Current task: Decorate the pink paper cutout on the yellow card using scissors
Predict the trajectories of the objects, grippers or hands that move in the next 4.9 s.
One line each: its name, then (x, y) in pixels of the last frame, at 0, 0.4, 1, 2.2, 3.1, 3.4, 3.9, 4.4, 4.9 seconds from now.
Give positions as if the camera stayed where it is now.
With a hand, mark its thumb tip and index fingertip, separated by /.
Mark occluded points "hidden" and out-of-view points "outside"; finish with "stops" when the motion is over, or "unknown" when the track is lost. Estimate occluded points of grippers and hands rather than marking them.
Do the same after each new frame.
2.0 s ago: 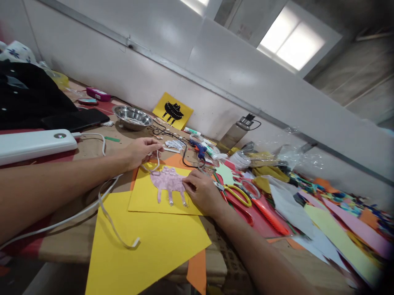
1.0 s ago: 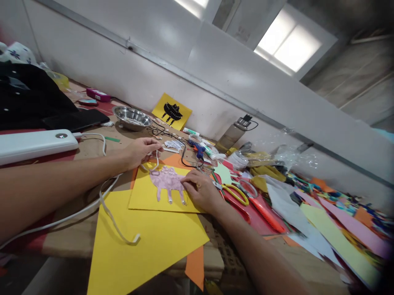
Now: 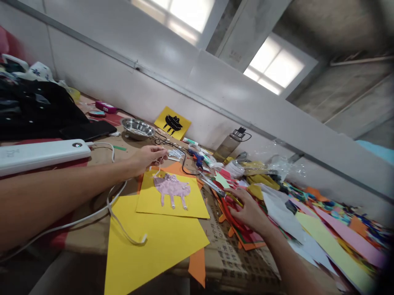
scissors with red and yellow handles: (224, 197) (220, 183) (190, 167) (189, 172) (218, 193) stops
long pale pink ribbon: (123, 185) (122, 188) (118, 193) (116, 198) (121, 191) stops
left hand: (169, 152)/(168, 155) (169, 150)/(169, 152) (172, 152)/(171, 155) (174, 160)/(175, 161) (170, 156)/(167, 159) stops
right hand: (232, 206)/(225, 190) (220, 188)/(220, 171) (193, 182)/(187, 159) (181, 179)/(183, 166) (222, 205)/(215, 189) (210, 182)/(206, 180) (208, 180)/(204, 181) (185, 185)/(181, 187) (184, 188)/(181, 190)

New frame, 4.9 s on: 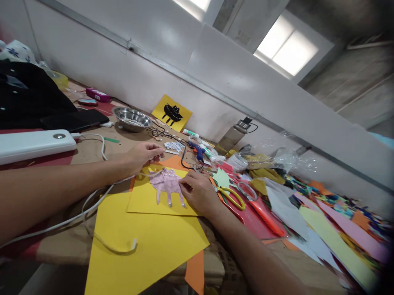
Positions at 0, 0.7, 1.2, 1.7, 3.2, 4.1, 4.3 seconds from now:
long pale pink ribbon: (112, 187) (112, 188) (110, 187) (125, 185) (110, 189) (111, 186) (111, 185)
left hand: (166, 150)/(163, 155) (166, 150)/(164, 155) (172, 157)/(172, 153) (174, 168)/(177, 168) (178, 168)/(176, 167) (171, 154)/(166, 156) (168, 151)/(163, 153)
right hand: (182, 184)/(178, 186) (184, 184)/(179, 185) (179, 170)/(176, 158) (172, 168)/(168, 164) (179, 165)/(180, 168) (228, 209)/(221, 190) (229, 207)/(225, 187)

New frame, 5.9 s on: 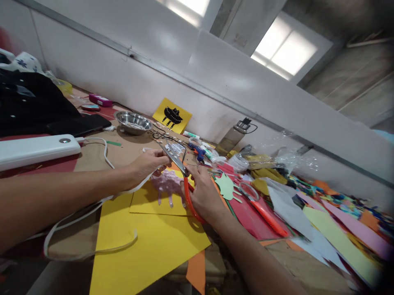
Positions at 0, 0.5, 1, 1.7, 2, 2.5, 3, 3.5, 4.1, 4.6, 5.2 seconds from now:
scissors with red and yellow handles: (187, 176) (203, 180) (218, 195) (224, 197) stops
left hand: (172, 163)/(172, 164) (168, 157)/(164, 159) (169, 157)/(165, 158) (168, 158)/(164, 159) (169, 157)/(165, 159) (169, 158)/(165, 159) (168, 158)/(165, 159) (168, 158)/(166, 160) (175, 170)/(174, 169) (178, 169)/(179, 170) (179, 167)/(175, 175)
right hand: (184, 183)/(182, 167) (203, 187)/(201, 172) (221, 197)/(215, 186) (205, 178)/(202, 179) (191, 178)/(188, 181) (179, 184)/(175, 186) (184, 181)/(179, 180) (180, 187)/(175, 189) (173, 170)/(169, 166) (180, 169)/(178, 167) (180, 170)/(177, 168)

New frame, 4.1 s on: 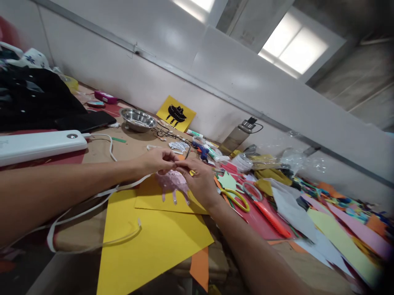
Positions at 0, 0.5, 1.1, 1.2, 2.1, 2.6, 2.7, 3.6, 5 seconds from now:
scissors with red and yellow handles: (227, 195) (227, 195) (227, 195) (227, 195) (222, 194) (226, 174) (210, 168) (190, 170) (194, 180)
left hand: (179, 167)/(178, 166) (183, 166)/(183, 167) (184, 164)/(180, 173) (186, 165)/(178, 175) (176, 151)/(172, 156) (177, 151)/(173, 157) (178, 149)/(173, 155) (178, 153)/(176, 158) (179, 161)/(175, 166)
right hand: (178, 168)/(173, 163) (184, 166)/(182, 165) (185, 167)/(181, 166) (184, 168)/(181, 166) (230, 207)/(224, 187) (224, 183)/(220, 158) (213, 180)/(206, 154) (187, 177)/(187, 161) (193, 184)/(191, 170)

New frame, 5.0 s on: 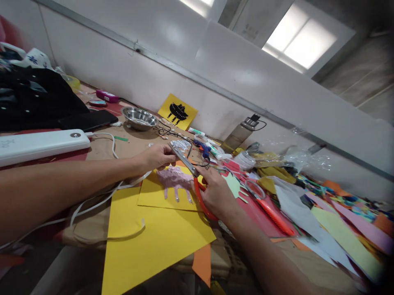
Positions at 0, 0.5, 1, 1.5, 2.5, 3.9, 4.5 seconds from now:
scissors with red and yellow handles: (196, 178) (215, 175) (219, 186) (230, 192) stops
left hand: (181, 159)/(177, 164) (177, 154)/(173, 158) (175, 151)/(170, 156) (175, 152)/(170, 156) (174, 152)/(171, 155) (180, 154)/(174, 154) (184, 166)/(178, 169)
right hand: (195, 182)/(193, 168) (208, 181)/(209, 169) (222, 189)/(218, 178) (206, 170)/(203, 172) (183, 179)/(179, 180) (184, 172)/(181, 162) (182, 165)/(179, 166)

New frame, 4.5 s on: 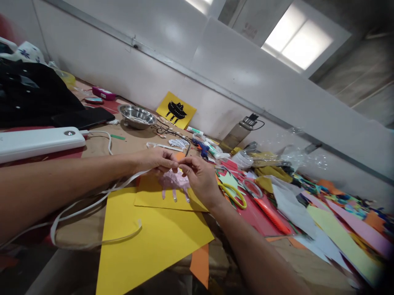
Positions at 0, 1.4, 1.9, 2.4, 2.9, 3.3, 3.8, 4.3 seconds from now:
scissors with red and yellow handles: (225, 190) (225, 190) (225, 190) (225, 190) (225, 190) (225, 190) (225, 190) (216, 186)
left hand: (182, 165)/(175, 168) (184, 162)/(181, 166) (185, 161)/(178, 166) (180, 163)/(177, 166) (182, 157)/(190, 162) (183, 159)/(183, 169) (184, 166)/(178, 171) (177, 154)/(175, 158)
right hand: (180, 165)/(177, 165) (190, 160)/(189, 161) (195, 158)/(194, 159) (196, 158)/(195, 158) (191, 160)/(190, 161) (188, 162)/(187, 162) (189, 163)/(186, 158) (226, 198)/(222, 186)

